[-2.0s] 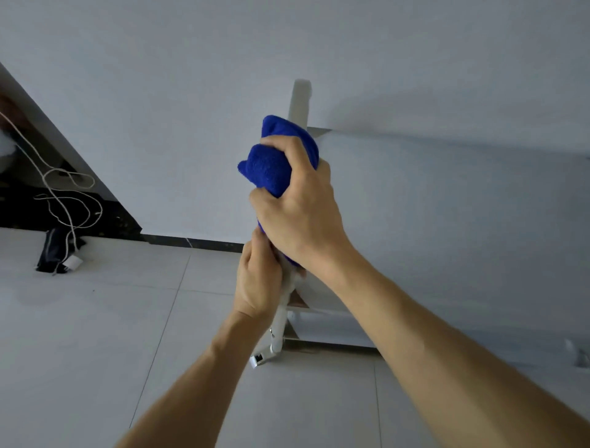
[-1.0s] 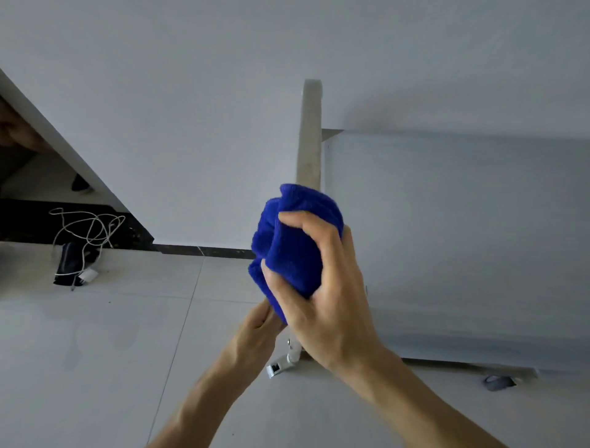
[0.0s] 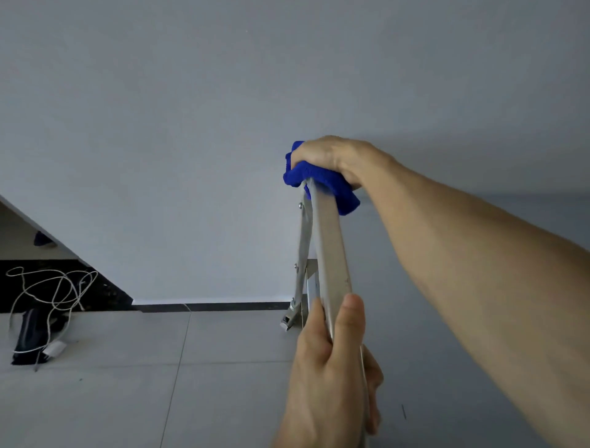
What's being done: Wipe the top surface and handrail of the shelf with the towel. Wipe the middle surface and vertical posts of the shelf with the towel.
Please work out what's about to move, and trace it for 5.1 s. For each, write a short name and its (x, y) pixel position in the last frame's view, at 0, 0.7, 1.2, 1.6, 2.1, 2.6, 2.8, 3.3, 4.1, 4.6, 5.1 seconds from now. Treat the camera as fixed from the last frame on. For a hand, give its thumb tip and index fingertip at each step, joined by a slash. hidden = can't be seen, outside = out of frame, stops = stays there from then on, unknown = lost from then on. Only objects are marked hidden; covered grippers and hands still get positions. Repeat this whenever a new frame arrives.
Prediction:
blue towel: (315, 176) (363, 260) (407, 345) (418, 366) outside outside outside outside (311, 428) (369, 432) (363, 420)
left hand: (358, 304)/(366, 321) (356, 297)/(366, 324) (371, 318)/(366, 317) (376, 444)/(358, 398) outside/(350, 430) outside/(345, 420) outside/(339, 420) outside/(342, 430) outside/(341, 430) outside/(316, 437) outside
right hand: (302, 190)/(300, 174) (364, 242)/(332, 222) (436, 334)/(391, 309) (457, 378)/(404, 347) outside outside/(349, 433) outside/(335, 439) outside/(318, 425) outside/(316, 399) outside/(357, 407) (350, 421)/(346, 396)

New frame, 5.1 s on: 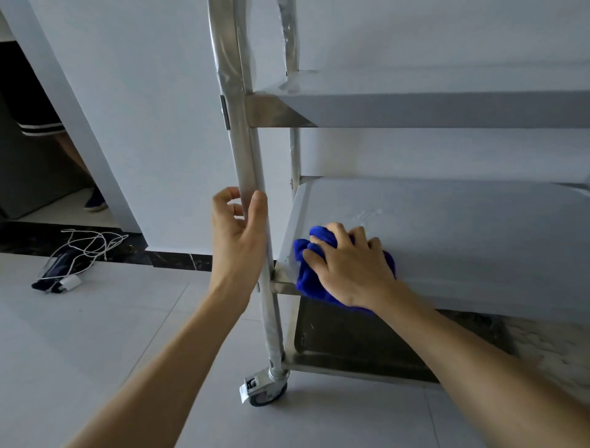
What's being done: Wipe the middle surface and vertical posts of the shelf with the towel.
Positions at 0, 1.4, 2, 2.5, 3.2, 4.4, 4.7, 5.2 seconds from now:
blue towel: (330, 270) (305, 237) (356, 213) (295, 239) (315, 187) (375, 190) (471, 198) (373, 233)
left hand: (256, 190)/(249, 189) (313, 275)/(329, 267) (315, 271)/(332, 260) (299, 313)/(318, 289) (355, 275)/(332, 274) (363, 290)/(340, 260) (364, 288)/(338, 263) (344, 245)/(340, 249)
right hand: (310, 249)/(315, 250) (293, 223)/(287, 222) (347, 202)/(345, 198) (290, 242)/(276, 229) (310, 177)/(310, 175) (370, 184)/(371, 177) (466, 191)/(472, 191) (374, 233)/(364, 218)

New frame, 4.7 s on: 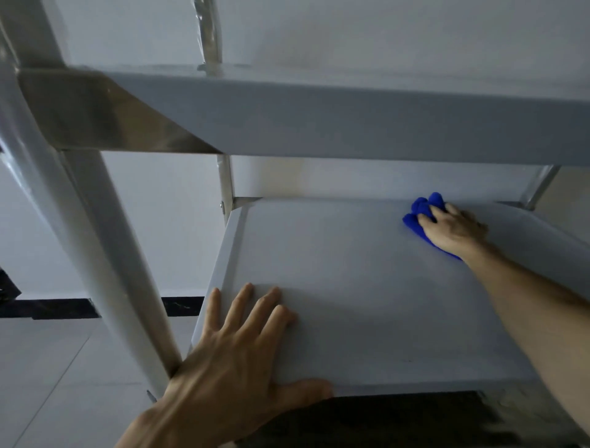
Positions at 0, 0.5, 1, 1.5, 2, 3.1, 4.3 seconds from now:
blue towel: (428, 222) (330, 283) (396, 243) (414, 307) (355, 368) (340, 361) (547, 347)
left hand: (326, 388)/(286, 332) (293, 324)/(288, 317) (281, 325)/(283, 322) (279, 324)/(285, 317) (269, 311)/(287, 309) (280, 318)/(286, 314) (452, 327)/(437, 306)
right hand: (424, 215)/(427, 214) (333, 286)/(317, 260) (383, 235)/(385, 219) (425, 311)/(399, 281) (354, 419)/(336, 326) (324, 408)/(324, 324) (554, 368)/(533, 316)

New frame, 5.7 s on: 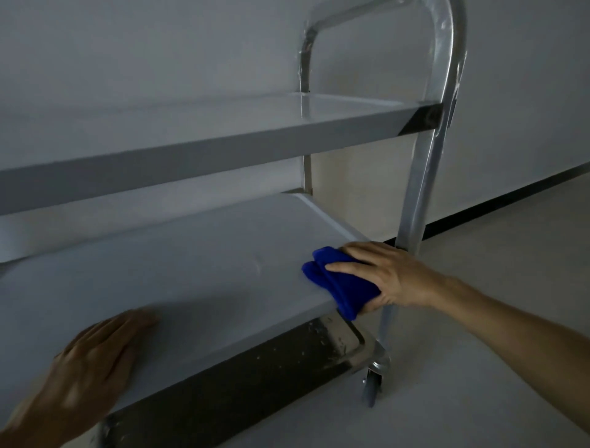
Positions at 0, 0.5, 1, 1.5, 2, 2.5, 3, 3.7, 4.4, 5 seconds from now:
blue towel: (341, 280) (211, 324) (340, 236) (205, 289) (312, 230) (260, 284) (290, 219) (306, 212) (288, 206) (266, 204)
right hand: (357, 314)/(328, 259) (199, 360)/(193, 303) (327, 224)/(339, 218) (190, 301)/(185, 276) (293, 227)/(304, 222) (256, 288)/(246, 267) (270, 215)/(284, 209) (294, 205)/(306, 205) (265, 194)/(278, 195) (250, 206)/(263, 197)

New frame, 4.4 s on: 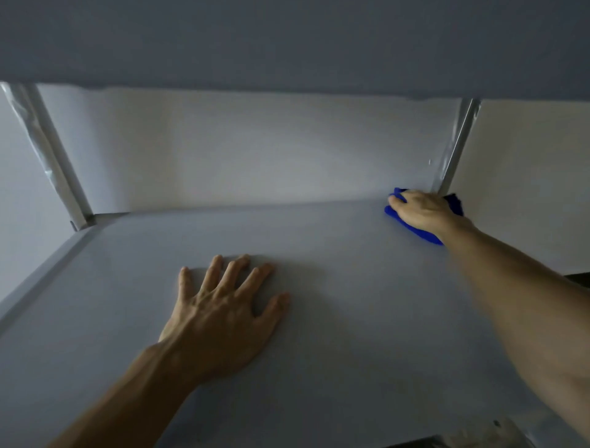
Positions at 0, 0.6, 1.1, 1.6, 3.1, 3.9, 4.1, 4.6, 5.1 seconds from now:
blue towel: (419, 217) (393, 209) (332, 230) (535, 331) outside outside outside outside outside
left hand: (284, 293)/(271, 254) (283, 294)/(271, 253) (279, 284)/(271, 252) (250, 288)/(257, 267) outside (505, 430)/(571, 388) (518, 425)/(587, 389) (500, 415)/(575, 384) (540, 400)/outside
right hand: (395, 195)/(404, 200) (375, 206)/(387, 199) (310, 222)/(302, 219) (529, 349)/(484, 301) unknown

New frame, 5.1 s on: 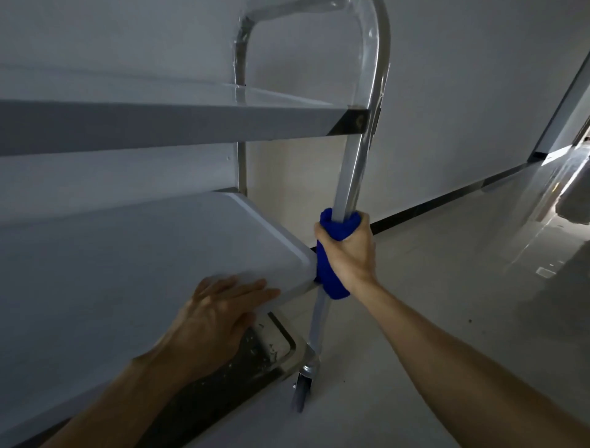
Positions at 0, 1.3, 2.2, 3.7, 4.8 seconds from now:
blue towel: (334, 249) (332, 263) (332, 280) (323, 296) (325, 293)
left hand: (250, 315)/(272, 286) (253, 315)/(273, 285) (260, 312)/(281, 281) (281, 295)/(274, 286) (278, 295)/(272, 288)
right hand: (315, 223)/(341, 216) (319, 254)/(331, 236) (317, 255)/(324, 249) (308, 282)/(334, 259) (309, 279)/(336, 256)

